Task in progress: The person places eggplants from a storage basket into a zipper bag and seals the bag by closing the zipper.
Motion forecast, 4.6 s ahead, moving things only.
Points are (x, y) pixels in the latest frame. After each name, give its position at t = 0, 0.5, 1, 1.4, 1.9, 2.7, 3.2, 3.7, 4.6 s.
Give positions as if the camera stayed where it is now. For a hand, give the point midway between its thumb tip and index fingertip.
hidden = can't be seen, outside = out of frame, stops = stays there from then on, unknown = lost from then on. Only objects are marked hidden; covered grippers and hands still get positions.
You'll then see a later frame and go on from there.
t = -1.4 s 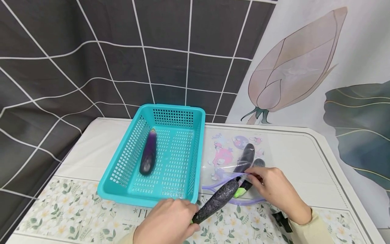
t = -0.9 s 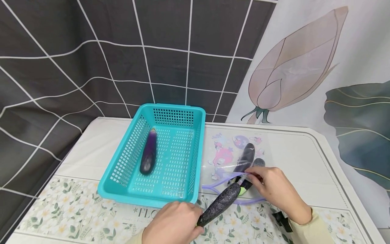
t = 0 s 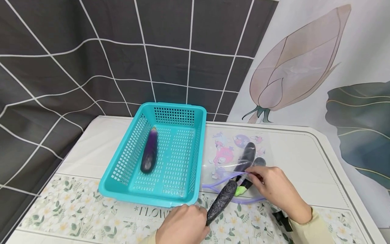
dark speckled eggplant: (221, 203) (219, 200) (219, 198) (220, 195) (221, 192) (223, 187) (224, 186) (227, 184) (232, 178)
left hand: (207, 229) (207, 227) (208, 224) (210, 221) (210, 220) (217, 209) (219, 206) (220, 201) (226, 196)

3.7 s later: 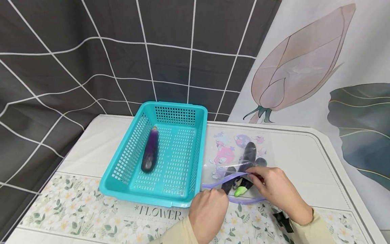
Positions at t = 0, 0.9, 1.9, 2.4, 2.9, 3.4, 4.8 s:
dark speckled eggplant: (228, 184) (233, 179) (235, 172) (235, 169) stops
left hand: (221, 202) (227, 196) (235, 193) (234, 192) (234, 193) stops

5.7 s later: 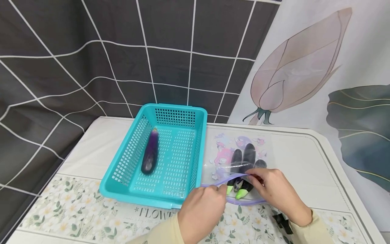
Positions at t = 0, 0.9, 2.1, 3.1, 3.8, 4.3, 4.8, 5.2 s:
left hand: (224, 195) (209, 188) (169, 159) (152, 158) (153, 160) (153, 167) stops

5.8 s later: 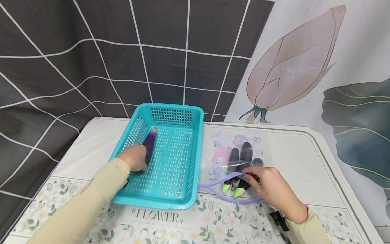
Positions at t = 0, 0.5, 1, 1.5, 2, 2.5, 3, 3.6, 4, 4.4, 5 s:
glossy purple eggplant: (148, 149) (148, 148) (147, 148) (146, 146) (145, 143) (145, 141) (148, 143) (157, 150) (162, 154) (170, 159) (182, 167)
left hand: (147, 167) (145, 166) (144, 166) (143, 166) (140, 166) (138, 164) (141, 166) (151, 172) (156, 176) (164, 179) (176, 184)

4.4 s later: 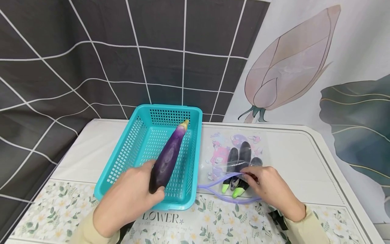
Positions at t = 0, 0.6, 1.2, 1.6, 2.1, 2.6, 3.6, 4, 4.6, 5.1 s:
glossy purple eggplant: (167, 160) (179, 167) (188, 177) (197, 185) (204, 193) (209, 198) (209, 207) stops
left hand: (163, 180) (175, 184) (184, 194) (189, 203) (195, 211) (195, 221) (197, 219) (198, 217) (201, 218) (199, 221)

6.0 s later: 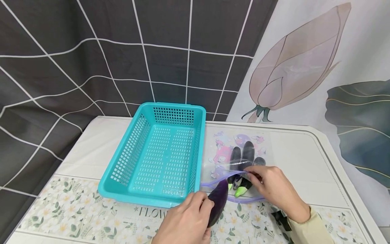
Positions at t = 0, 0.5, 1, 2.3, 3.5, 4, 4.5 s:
glossy purple eggplant: (218, 199) (220, 194) (222, 190) (227, 179) (228, 168) (229, 166) (229, 164)
left hand: (211, 219) (213, 214) (215, 203) (225, 193) (231, 189) (232, 186) (236, 186)

